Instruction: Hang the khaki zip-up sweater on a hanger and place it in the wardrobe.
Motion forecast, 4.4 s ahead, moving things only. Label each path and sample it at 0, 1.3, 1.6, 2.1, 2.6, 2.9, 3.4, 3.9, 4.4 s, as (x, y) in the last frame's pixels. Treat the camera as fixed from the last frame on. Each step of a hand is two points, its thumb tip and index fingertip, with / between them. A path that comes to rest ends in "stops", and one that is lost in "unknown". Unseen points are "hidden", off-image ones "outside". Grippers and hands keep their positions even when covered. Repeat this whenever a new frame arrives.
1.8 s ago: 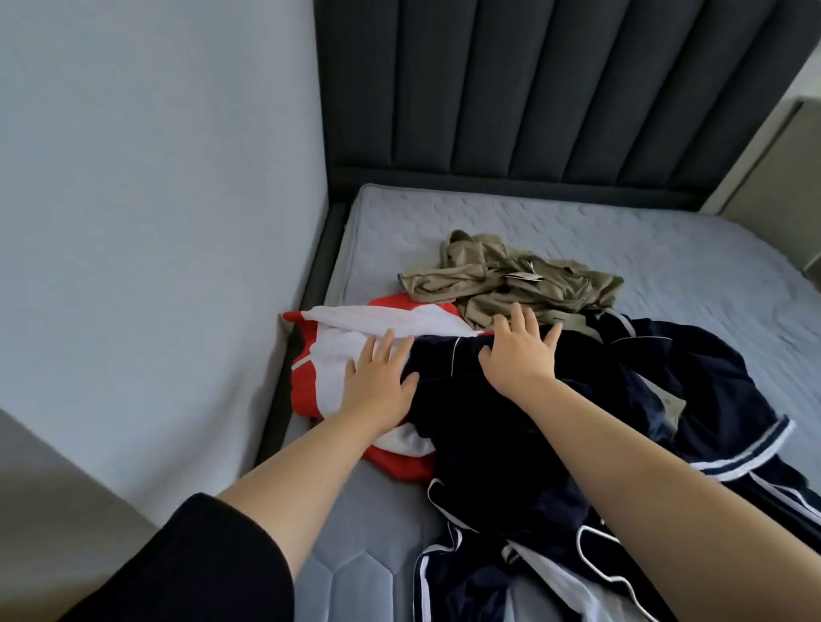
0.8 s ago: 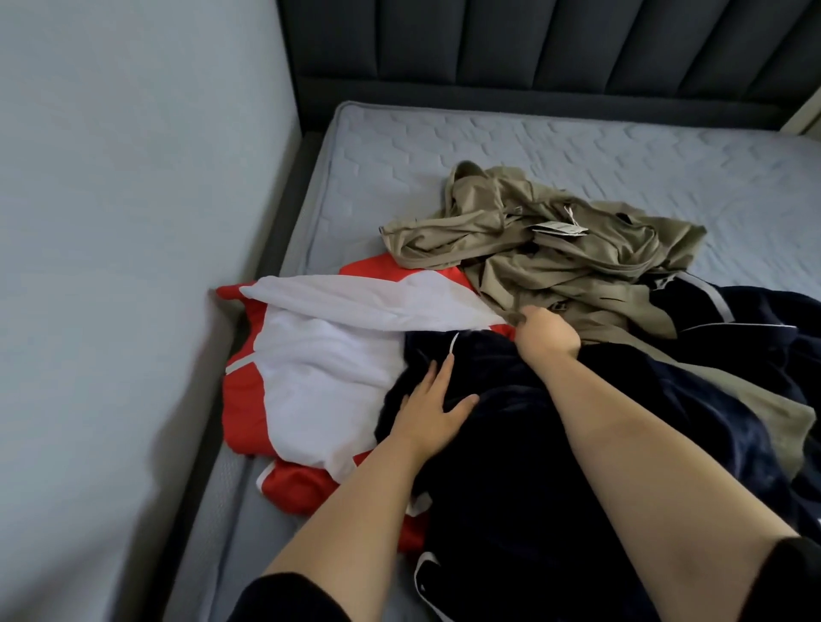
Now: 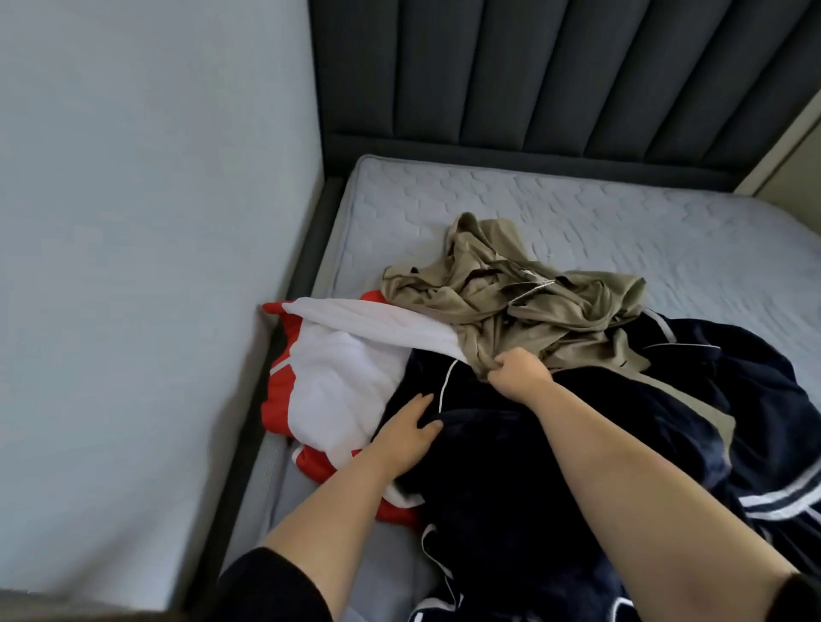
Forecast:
khaki zip-up sweater: (520, 301) outside outside outside outside outside outside outside outside
left hand: (439, 420)/(428, 390) outside (237, 599)/(257, 535) (244, 589)/(244, 607) outside outside (264, 621)/(277, 544) (240, 585)/(252, 509) (227, 609)/outside
right hand: (489, 374)/(494, 382) outside (358, 572)/(350, 483) outside/(436, 601) outside (401, 590)/(437, 537) (359, 535)/(365, 491) (352, 585)/(351, 610) (441, 551)/(431, 573)

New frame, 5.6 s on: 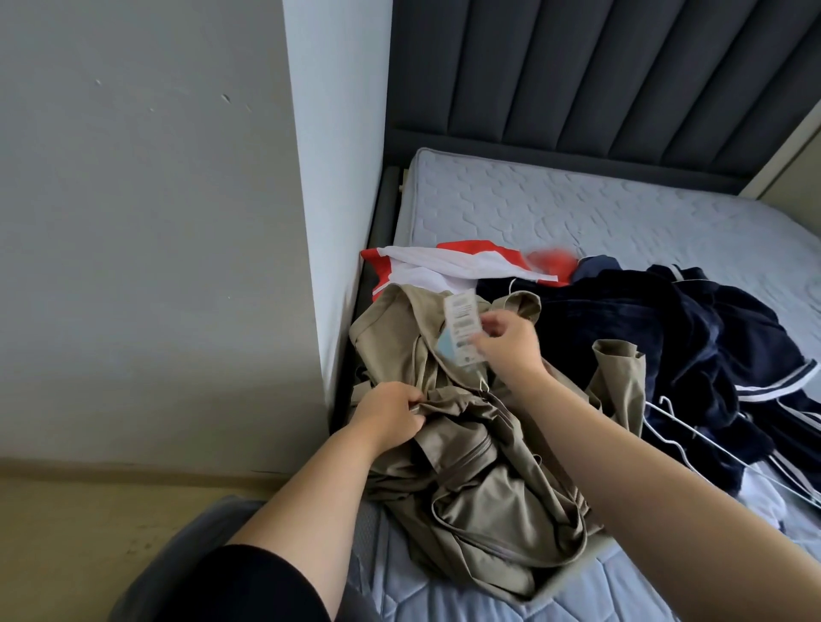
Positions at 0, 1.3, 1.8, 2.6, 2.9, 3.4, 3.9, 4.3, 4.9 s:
khaki zip-up sweater: (481, 442) (487, 450) (484, 450) (493, 456) (512, 434) (417, 297) outside outside hidden
left hand: (423, 409)/(424, 416) (394, 409)/(394, 411) (401, 389)/(400, 398) (411, 265)/(444, 265) (332, 144)/(380, 132) unknown
right hand: (474, 332)/(471, 324) (443, 372)/(477, 398) (488, 356)/(478, 355) (560, 278)/(565, 285) (651, 204)/(652, 198) unknown

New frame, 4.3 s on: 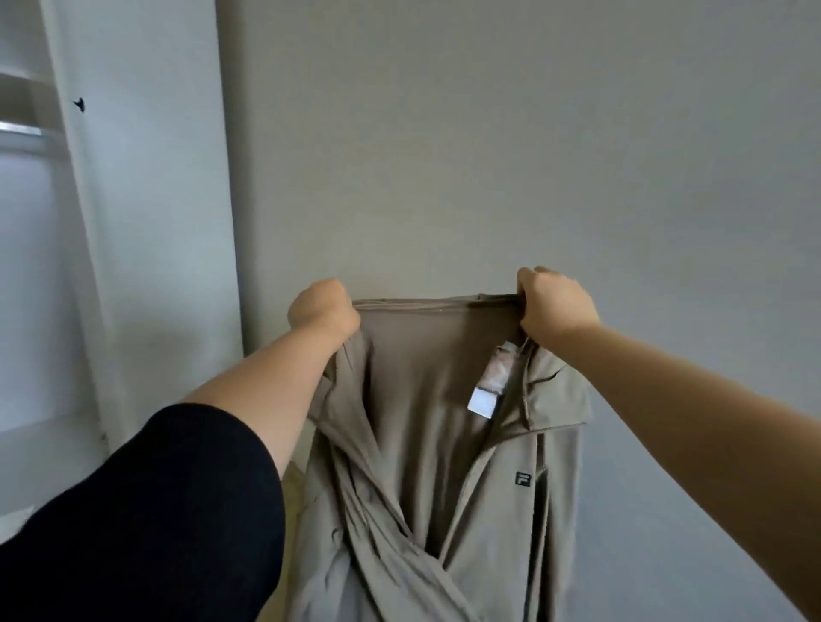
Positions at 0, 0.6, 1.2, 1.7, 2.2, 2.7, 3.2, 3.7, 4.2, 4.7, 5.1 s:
khaki zip-up sweater: (436, 468) (447, 529) outside outside outside outside outside outside hidden hidden outside
left hand: (333, 317)/(336, 317) (322, 349)/(335, 368) (410, 454)/(464, 433) (458, 403)/(493, 417) (538, 386)/(545, 407) (415, 404)/(428, 393) (462, 396)/(466, 379) (616, 314)/(605, 326) unknown
right hand: (540, 306)/(529, 297) (599, 349)/(601, 362) (723, 340)/(665, 334) (656, 386)/(698, 414) (652, 370)/(662, 401) (763, 396)/(750, 389) (788, 451)/(777, 508) outside unknown

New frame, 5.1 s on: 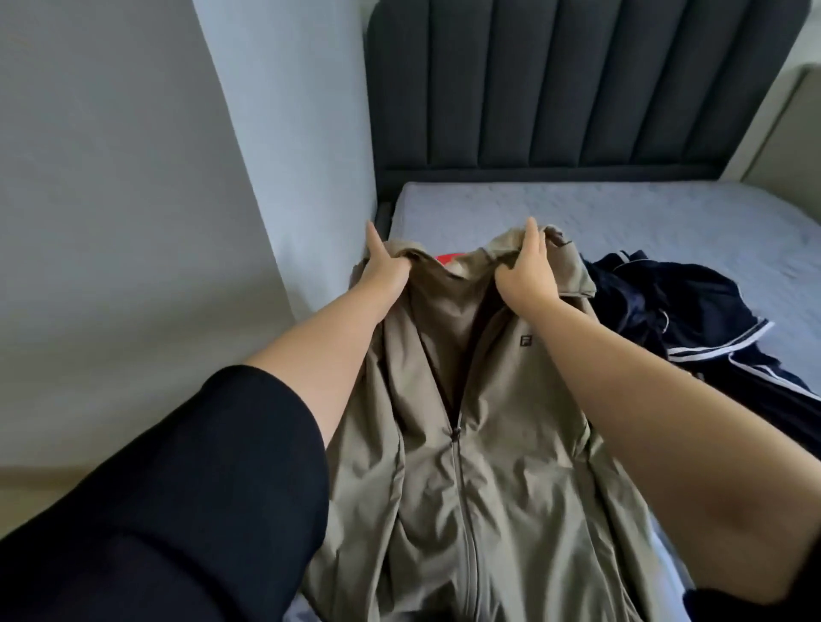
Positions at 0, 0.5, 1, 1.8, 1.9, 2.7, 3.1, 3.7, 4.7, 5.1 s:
khaki zip-up sweater: (468, 442) (476, 452) (472, 455) (462, 439) (466, 433) (466, 437) (469, 443) (466, 439) (468, 424) (467, 462)
left hand: (406, 257)/(364, 222) (428, 457)/(422, 430) (479, 535)/(452, 543) (433, 556)/(428, 553) (437, 578)/(425, 541) (378, 510)/(386, 497) (405, 543)/(405, 466) (354, 479)/(351, 502) (401, 509)/(393, 470) outside
right hand: (508, 268)/(530, 223) (474, 458)/(482, 427) (487, 519)/(483, 482) (508, 506)/(505, 499) (493, 509)/(494, 503) (489, 506)/(491, 508) (529, 515)/(516, 515) (445, 551)/(452, 535) (505, 416)/(494, 432) (517, 618)/(531, 620)

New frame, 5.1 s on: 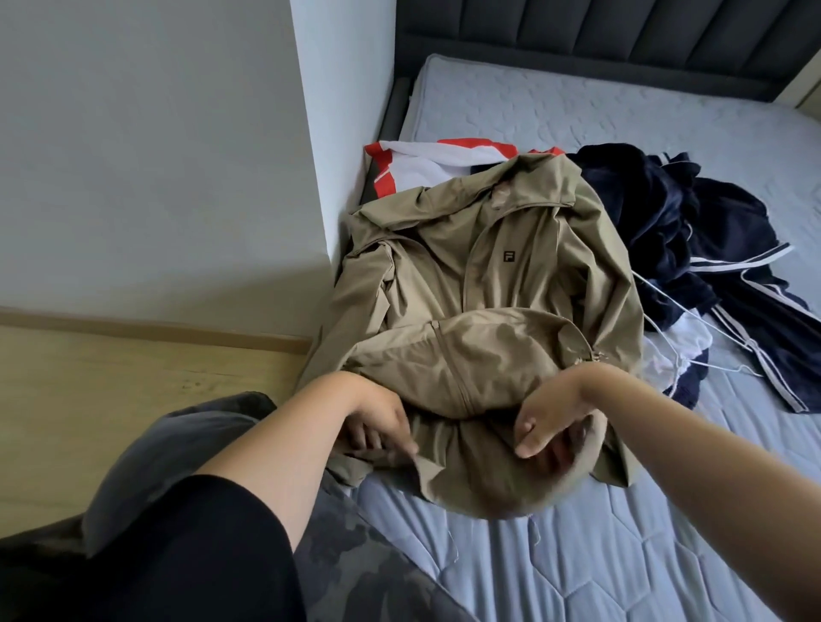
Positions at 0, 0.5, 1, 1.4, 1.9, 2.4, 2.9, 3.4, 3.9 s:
khaki zip-up sweater: (481, 327) (480, 334) (483, 365) (476, 361) stops
white wire hanger: (686, 337) (686, 337) (686, 337) (686, 337) (686, 337) (689, 340) (655, 271) (438, 270) (420, 254)
left hand: (412, 448)/(407, 453) (348, 372)/(352, 364) (422, 453)/(389, 490) (443, 413)/(445, 376) (514, 387)/(519, 348) (527, 394)/(531, 361) (480, 383)/(487, 351) (401, 309)/(406, 267) (373, 266)/(371, 284)
right hand: (515, 451)/(525, 456) (552, 348)/(555, 323) unknown

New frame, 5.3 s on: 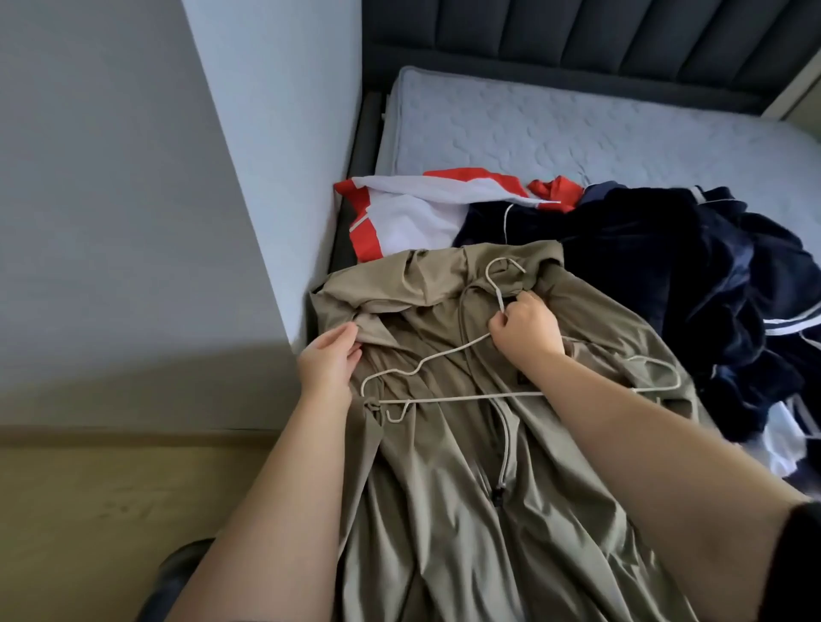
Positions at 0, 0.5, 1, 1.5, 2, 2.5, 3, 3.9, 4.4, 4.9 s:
khaki zip-up sweater: (494, 442) (500, 467) (496, 481) (492, 490) (487, 499) (497, 493) (492, 472) (491, 484) (492, 480) (493, 476)
white wire hanger: (507, 362) (553, 361) (540, 366) (485, 390) (481, 390) (327, 377) (368, 407) (355, 393) (333, 377) (368, 400)
left hand: (354, 330)/(352, 325) (291, 370)/(312, 364) (269, 351)/(279, 341) (405, 458)/(443, 423) (358, 423)/(319, 359) (283, 407)/(274, 452) (287, 428)/(290, 442) (262, 447)/(277, 443) (253, 422)/(276, 411) (272, 429)/(286, 436)
right hand: (504, 311)/(511, 323) (561, 281)/(567, 334) (531, 293)/(542, 342) (464, 306)/(480, 359) (442, 284)/(476, 360) (446, 340)/(457, 327) (553, 356)/(553, 353) (540, 287)/(534, 253) (594, 282)/(591, 239) (588, 282)/(586, 247)

